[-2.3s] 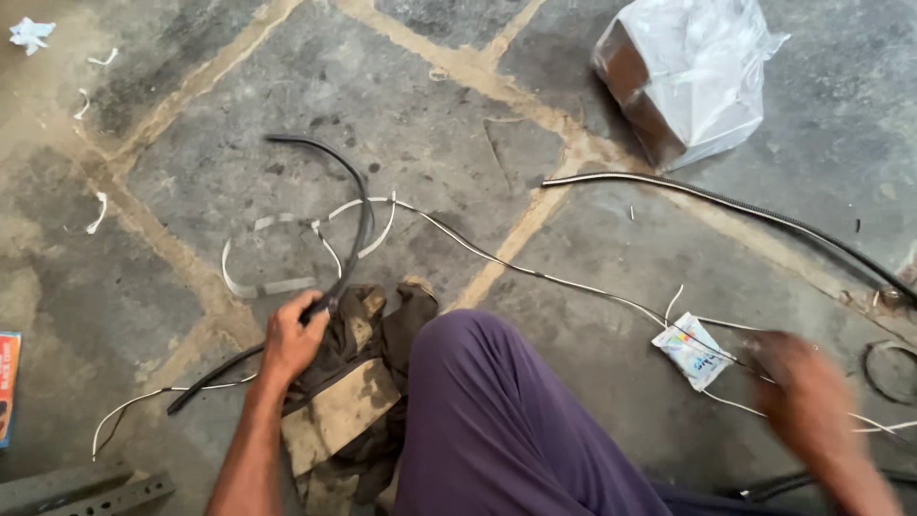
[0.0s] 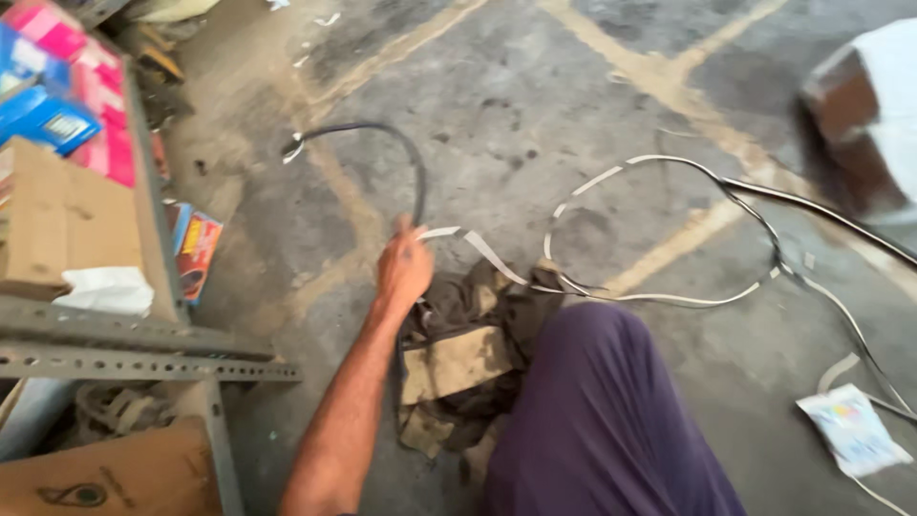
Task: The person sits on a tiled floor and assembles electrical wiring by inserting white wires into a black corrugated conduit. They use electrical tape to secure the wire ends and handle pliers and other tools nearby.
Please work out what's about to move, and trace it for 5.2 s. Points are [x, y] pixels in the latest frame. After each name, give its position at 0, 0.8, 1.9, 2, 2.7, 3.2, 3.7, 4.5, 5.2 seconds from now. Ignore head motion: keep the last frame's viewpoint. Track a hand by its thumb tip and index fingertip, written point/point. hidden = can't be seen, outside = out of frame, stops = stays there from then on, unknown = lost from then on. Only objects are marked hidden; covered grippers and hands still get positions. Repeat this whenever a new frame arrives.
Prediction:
black corrugated conduit: [420, 208] outside outside outside outside outside outside outside outside
long white wire with black tape bands: [573, 287] [782, 320] [827, 349] [835, 351] [846, 354] [836, 353] [822, 349] [834, 359] [849, 361]
left hand: [425, 236]/[412, 217] [898, 506]/[899, 447] outside outside outside outside outside outside outside
right hand: [865, 422]/[871, 398] outside outside outside outside outside outside outside outside

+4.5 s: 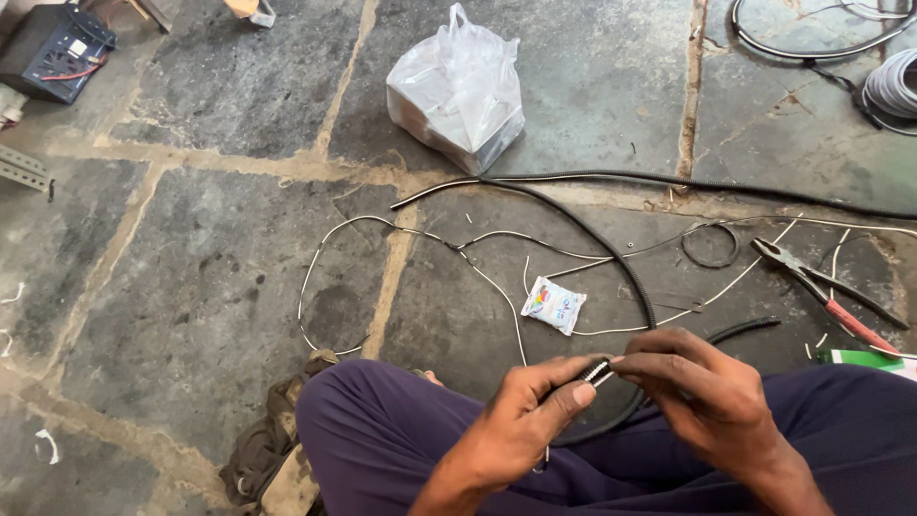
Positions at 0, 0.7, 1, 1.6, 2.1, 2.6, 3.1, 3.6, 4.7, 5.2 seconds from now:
black corrugated conduit: [648, 312] [654, 305] [678, 314] [729, 305] [721, 291] [714, 295] [710, 303] [717, 303] [746, 313] [644, 314]
left hand: [592, 388]/[612, 362] [605, 398]/[598, 375] [598, 376]/[596, 365] [554, 334]/[562, 318] [578, 355]/[561, 320] [580, 366]/[560, 332] [601, 388]/[581, 351] [579, 365]/[577, 351] [562, 351]/[554, 344] [604, 385]/[595, 359]
right hand: [632, 374]/[623, 356] [627, 362]/[631, 347] [614, 348]/[624, 328] [598, 353]/[601, 330] [587, 353]/[596, 332] [595, 362]/[598, 339] [598, 361]/[591, 359] [598, 370]/[595, 374] [576, 382]/[581, 362] [722, 343]/[716, 337]

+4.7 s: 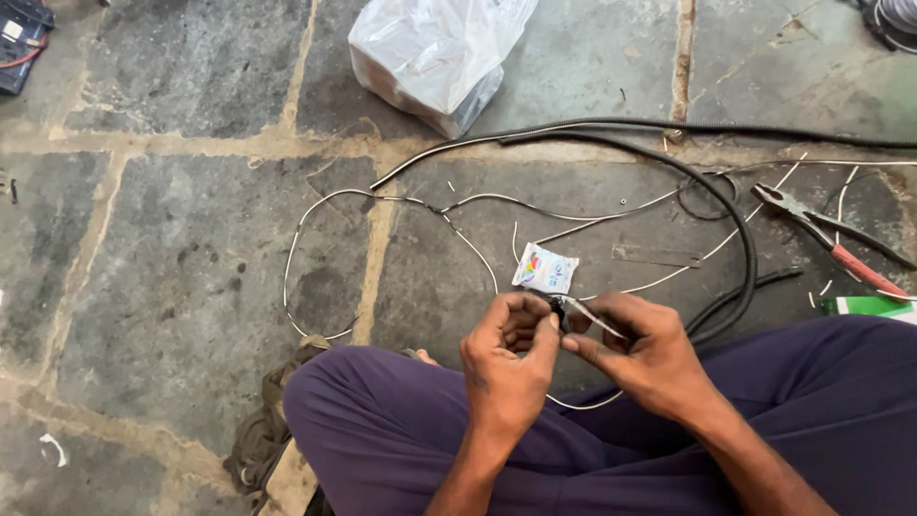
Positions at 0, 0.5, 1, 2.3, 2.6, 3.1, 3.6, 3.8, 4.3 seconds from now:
black corrugated conduit: [749, 258] [638, 268] [585, 274] [641, 231] [632, 256] [657, 240] [661, 226] [657, 222] [652, 215]
long white wire with black tape bands: [466, 241] [468, 255] [468, 326] [444, 258] [439, 254] [451, 255] [464, 251] stops
left hand: [552, 315]/[544, 309] [597, 348]/[587, 321] [317, 303]/[324, 274] [512, 269]/[519, 252] [507, 269]/[520, 242] [527, 276]/[530, 256] [538, 283]/[540, 258] [537, 283]/[537, 255] [534, 281]/[542, 267]
right hand: [572, 344]/[576, 323] [724, 293]/[716, 286] [717, 232]/[716, 224] [548, 294]/[541, 293] [557, 293]/[536, 307] [594, 253]/[605, 219] [553, 267]/[547, 250] [552, 267]/[551, 250] [558, 274]/[551, 259]

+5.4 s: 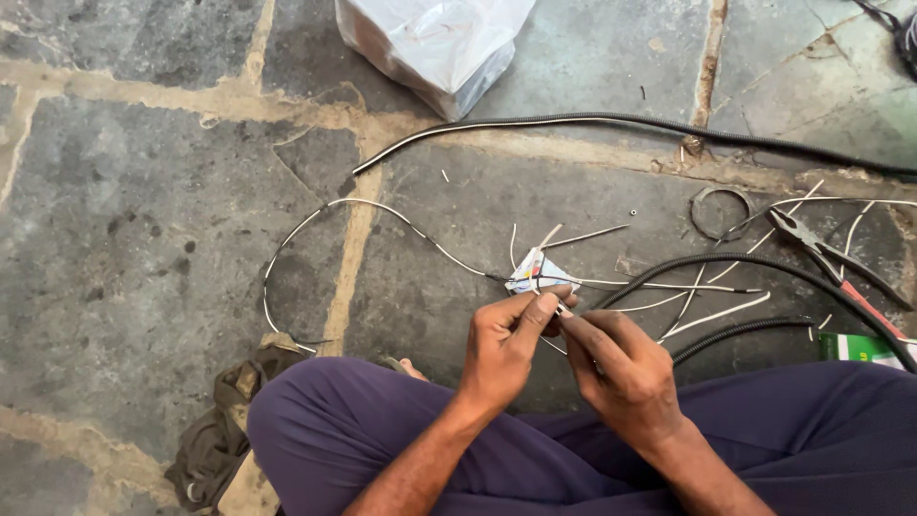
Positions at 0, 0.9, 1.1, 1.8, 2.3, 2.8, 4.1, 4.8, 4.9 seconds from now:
black corrugated conduit: [745, 258] [763, 291] [770, 309] [765, 300] [760, 304] [787, 330] [766, 331] stops
left hand: [549, 298]/[568, 295] [525, 298]/[529, 316] [513, 299]/[524, 311] [522, 288]/[537, 295] [575, 330]/[570, 312] [568, 325]/[569, 315] [573, 325]/[572, 324] [570, 317]/[583, 333] [571, 320]/[586, 337]
right hand: [572, 336]/[570, 315] [572, 349]/[555, 323] [581, 355]/[562, 324] [556, 335]/[558, 307] [587, 316]/[592, 285] [594, 325]/[601, 301] [603, 314]/[591, 297] [594, 327]/[601, 293] [596, 329]/[605, 296]

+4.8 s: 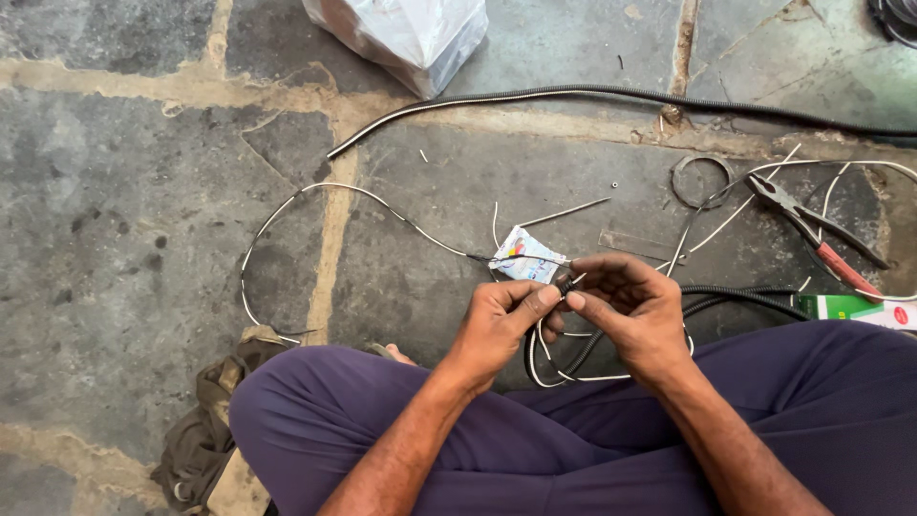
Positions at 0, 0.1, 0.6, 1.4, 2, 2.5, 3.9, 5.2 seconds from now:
black corrugated conduit: [738, 294] [738, 292] [738, 297] [733, 293] [725, 298] [749, 294] [640, 282] [679, 298]
long white wire with black tape bands: [476, 257] [476, 256] [480, 258] [480, 253] [479, 254] [492, 246] [566, 235] [458, 252]
black electrical tape roll: hidden hidden hidden hidden hidden hidden outside [561, 264]
left hand: [551, 291]/[564, 306] [552, 294]/[567, 310] [559, 309]/[565, 319] [559, 302]/[561, 323] [566, 310]/[564, 319] [554, 314]/[550, 313] [501, 249]/[500, 240] [540, 273]/[541, 241]
right hand: [575, 300]/[580, 267] [577, 302]/[584, 269] [579, 312]/[577, 289] [600, 296]/[603, 289] [585, 309]/[584, 303] [564, 318]/[568, 306] outside [582, 287]/[574, 273]

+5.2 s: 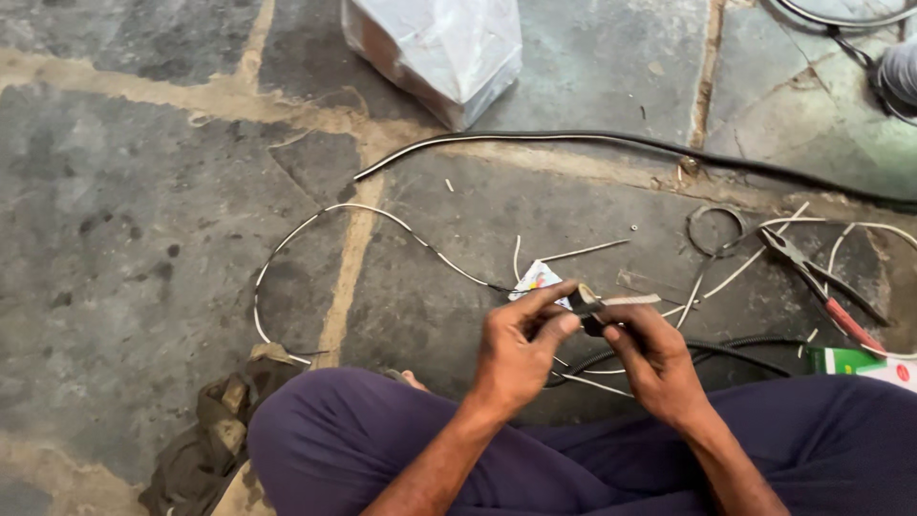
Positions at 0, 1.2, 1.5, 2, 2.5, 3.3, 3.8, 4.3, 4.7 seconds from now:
black corrugated conduit: [716, 350] [752, 352] [751, 350] [754, 358] [738, 355] [752, 346] [734, 366] [746, 362] [748, 348]
black electrical tape roll: [586, 305] [599, 286] [594, 287] [596, 322] [592, 352] [580, 289] [588, 309] [616, 310] [596, 338]
left hand: [574, 314]/[575, 283] [586, 335]/[602, 296] [578, 335]/[597, 297] [573, 322]/[568, 311] [571, 314]/[565, 309] [576, 322]/[576, 320] [571, 324]/[572, 332] [590, 346]/[591, 335] [577, 324]/[587, 309]
right hand: [607, 330]/[599, 316] [618, 315]/[614, 315] [615, 321]/[618, 317] [615, 335]/[640, 325] [594, 344]/[596, 337] [663, 325]/[666, 316] [597, 334]/[598, 323] [664, 330]/[619, 313] [608, 354]/[601, 346]

